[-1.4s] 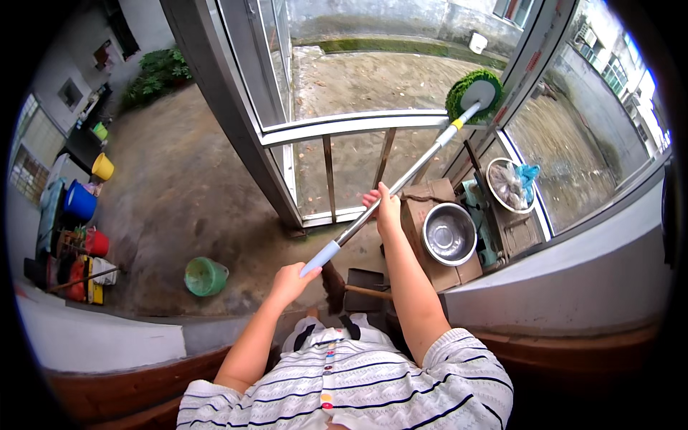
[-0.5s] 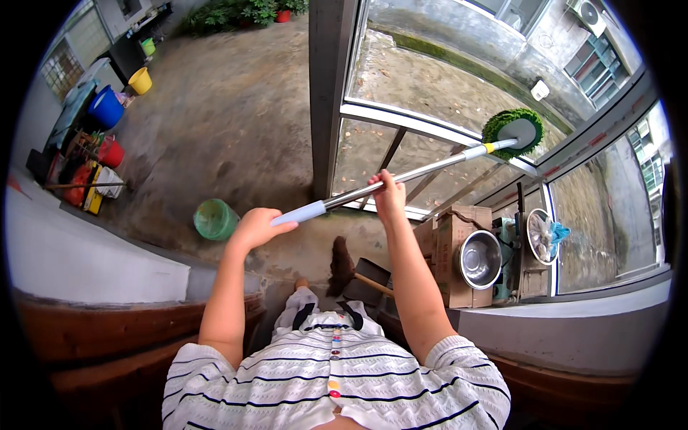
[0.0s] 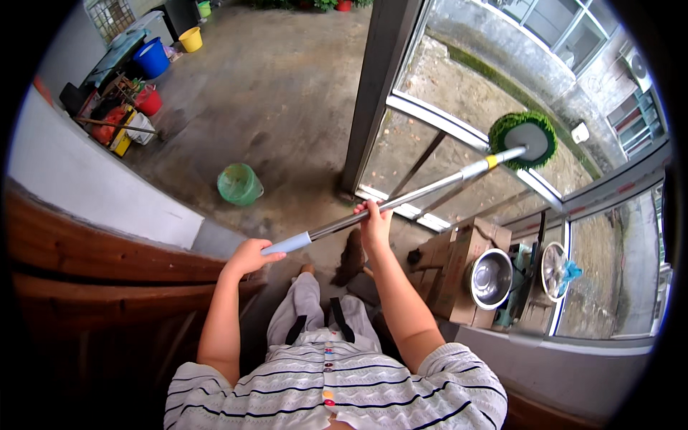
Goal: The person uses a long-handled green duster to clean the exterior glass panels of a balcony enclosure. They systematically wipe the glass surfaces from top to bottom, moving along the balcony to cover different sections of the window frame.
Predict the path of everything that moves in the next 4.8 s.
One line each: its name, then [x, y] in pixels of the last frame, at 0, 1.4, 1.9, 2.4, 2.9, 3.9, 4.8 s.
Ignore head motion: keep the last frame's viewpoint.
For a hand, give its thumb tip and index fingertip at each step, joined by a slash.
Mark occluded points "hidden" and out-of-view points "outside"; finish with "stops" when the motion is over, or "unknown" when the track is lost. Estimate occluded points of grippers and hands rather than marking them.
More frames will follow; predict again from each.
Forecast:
long-handled green duster: [439, 184] [329, 197] [369, 182] [395, 150] hidden hidden hidden
left hand: [281, 256]/[272, 254] [251, 310]/[244, 309] [279, 326]/[273, 325] [302, 312]/[297, 311] [429, 203]/[424, 246] [554, 71]/[525, 128] [525, 56]/[487, 83]
right hand: [369, 200]/[376, 201] [303, 215]/[304, 219] [323, 231]/[324, 240] [346, 204]/[347, 213] outside/[513, 4] unknown

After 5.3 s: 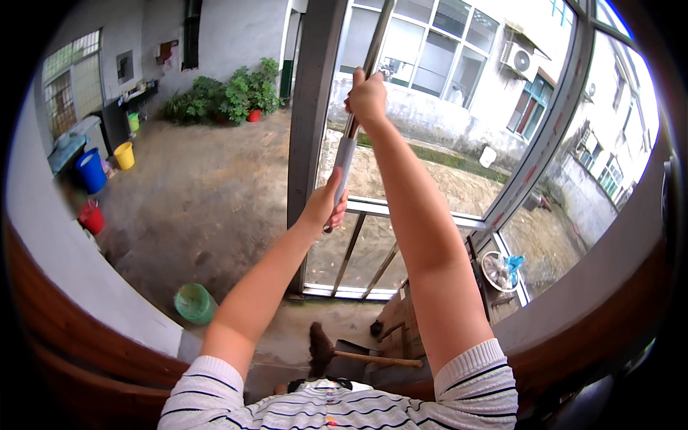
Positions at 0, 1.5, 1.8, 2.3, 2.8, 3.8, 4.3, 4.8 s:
long-handled green duster: [382, 27] [477, 126] [423, 117] [356, 88] [417, 109] [470, 176] [408, 141] [351, 137]
left hand: [336, 168]/[339, 202] [371, 196]/[351, 221] [310, 223]/[301, 249] [299, 249]/[308, 274] [355, 262]/[355, 285] [368, 254]/[352, 272] [303, 265]/[301, 287] [293, 300]/[302, 320]
right hand: [357, 69]/[361, 83] [435, 141]/[426, 148] [372, 149]/[367, 161] [325, 159]/[329, 167] [383, 179]/[382, 188] [429, 200]/[420, 209] [358, 187]/[355, 197] [313, 219]/[318, 229]

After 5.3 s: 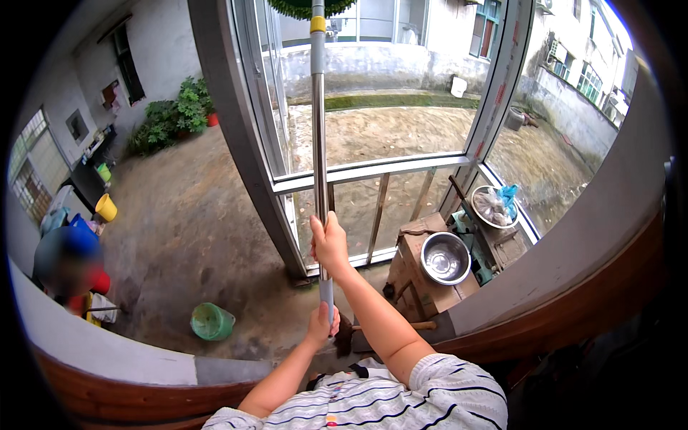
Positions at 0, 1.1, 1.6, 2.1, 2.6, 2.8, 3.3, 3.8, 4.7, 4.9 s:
long-handled green duster: [318, 118] [413, 158] [329, 156] [288, 190] [328, 187] [376, 178] [414, 195] [369, 224] [280, 208] [275, 160]
left hand: [321, 302]/[335, 318] [327, 288]/[319, 304] [274, 326]/[279, 341] [277, 353]/[288, 365] [301, 345]/[308, 356] [319, 326]/[317, 340] [341, 294]/[328, 307] [294, 341]/[288, 353] [260, 364]/[263, 376] [259, 332]/[265, 347]
right hand: [312, 217]/[320, 227] [372, 211]/[362, 226] [286, 250]/[289, 256] [267, 291]/[274, 296] [302, 279]/[306, 286] [338, 256]/[337, 262] [383, 233]/[375, 242] [329, 277]/[321, 290] [250, 301]/[257, 305] [248, 262]/[257, 269]

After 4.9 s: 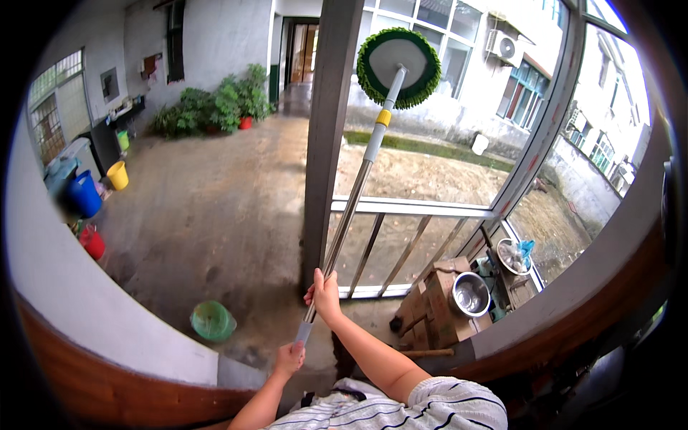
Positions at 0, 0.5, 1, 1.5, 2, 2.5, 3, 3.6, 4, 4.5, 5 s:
long-handled green duster: [360, 181] [418, 57] [483, 52] [439, 125] [399, 186] [386, 190] [331, 173] [292, 176] [277, 172] [262, 200] [219, 222]
left hand: [300, 341]/[301, 356] [366, 206]/[364, 233] [423, 128]/[412, 150] [353, 187]/[341, 201] [305, 211]/[293, 221] [289, 211]/[280, 221] [243, 196]/[237, 203] [206, 192]/[203, 197] [197, 187]/[200, 192] [186, 194]/[189, 193] [168, 187]/[173, 185]
right hand: [316, 269]/[320, 277] [391, 117]/[389, 129] [465, 68]/[454, 80] [424, 142]/[411, 150] [375, 205]/[362, 205] [376, 204]/[373, 212] [338, 197]/[332, 201] [303, 199]/[302, 206] [296, 197]/[299, 204] [253, 208]/[253, 213] [256, 242]/[254, 241]

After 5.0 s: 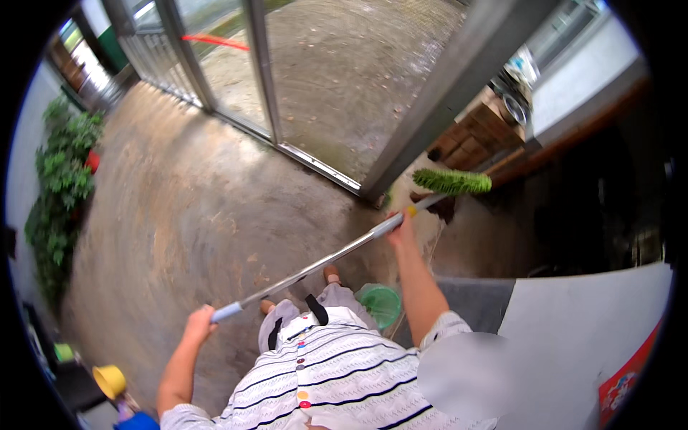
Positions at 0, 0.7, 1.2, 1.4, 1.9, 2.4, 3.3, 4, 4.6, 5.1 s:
long-handled green duster: [355, 245] [162, 258] [129, 156] [111, 150] [95, 106] [89, 89] [96, 60] [106, 51] [111, 49] [117, 47]
aluminum-framed sliding glass window: hidden hidden hidden hidden [103, 26] [103, 26] [103, 26] [108, 10] [117, 9] [123, 6]
left hand: [215, 327]/[212, 317] [189, 221]/[178, 200] [125, 145]/[122, 141] [101, 127]/[97, 119] [86, 99]/[88, 94] [82, 85]/[84, 82] [97, 56]/[101, 53] [110, 46]/[113, 44] [113, 45]/[115, 43] [118, 45]/[119, 43]
right hand: [406, 205]/[398, 208] [171, 234]/[170, 237] [128, 192]/[130, 183] [118, 165]/[119, 155] [111, 109]/[112, 103] [105, 92]/[104, 86] outside outside unknown

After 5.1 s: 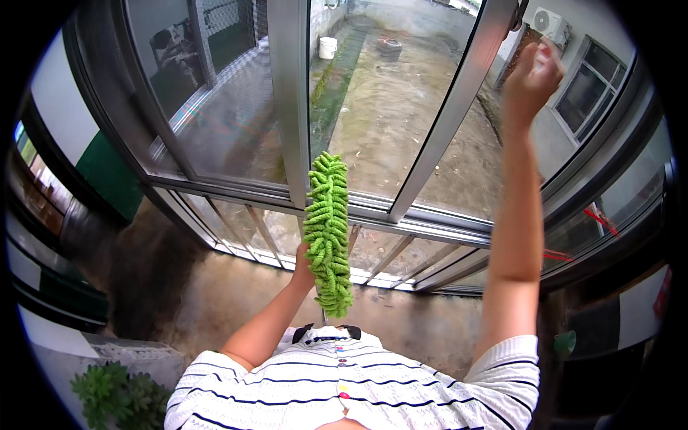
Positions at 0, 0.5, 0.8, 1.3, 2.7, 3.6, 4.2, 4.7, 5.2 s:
long-handled green duster: [328, 253] [356, 247] [351, 243] [349, 253] [346, 254] [362, 267] [225, 276] [122, 267] [103, 201]
aluminum-framed sliding glass window: [349, 97] [370, 55] [381, 59] [441, 84] [460, 124] [411, 128] [411, 128] [411, 128] hidden
left hand: [322, 242]/[329, 238] [344, 235]/[356, 237] [349, 237]/[356, 234] [358, 243]/[366, 241] [360, 244]/[368, 241] [355, 262]/[357, 251] [203, 276]/[200, 267] [110, 269]/[110, 264] [95, 207]/[83, 197]
right hand: [525, 47]/[542, 42] [435, 145]/[455, 128] [446, 151]/[465, 134] [498, 167]/[520, 155] [509, 188]/[508, 210] [522, 196]/[523, 212] [277, 312]/[272, 297] [139, 292]/[136, 279] [114, 232]/[113, 226]

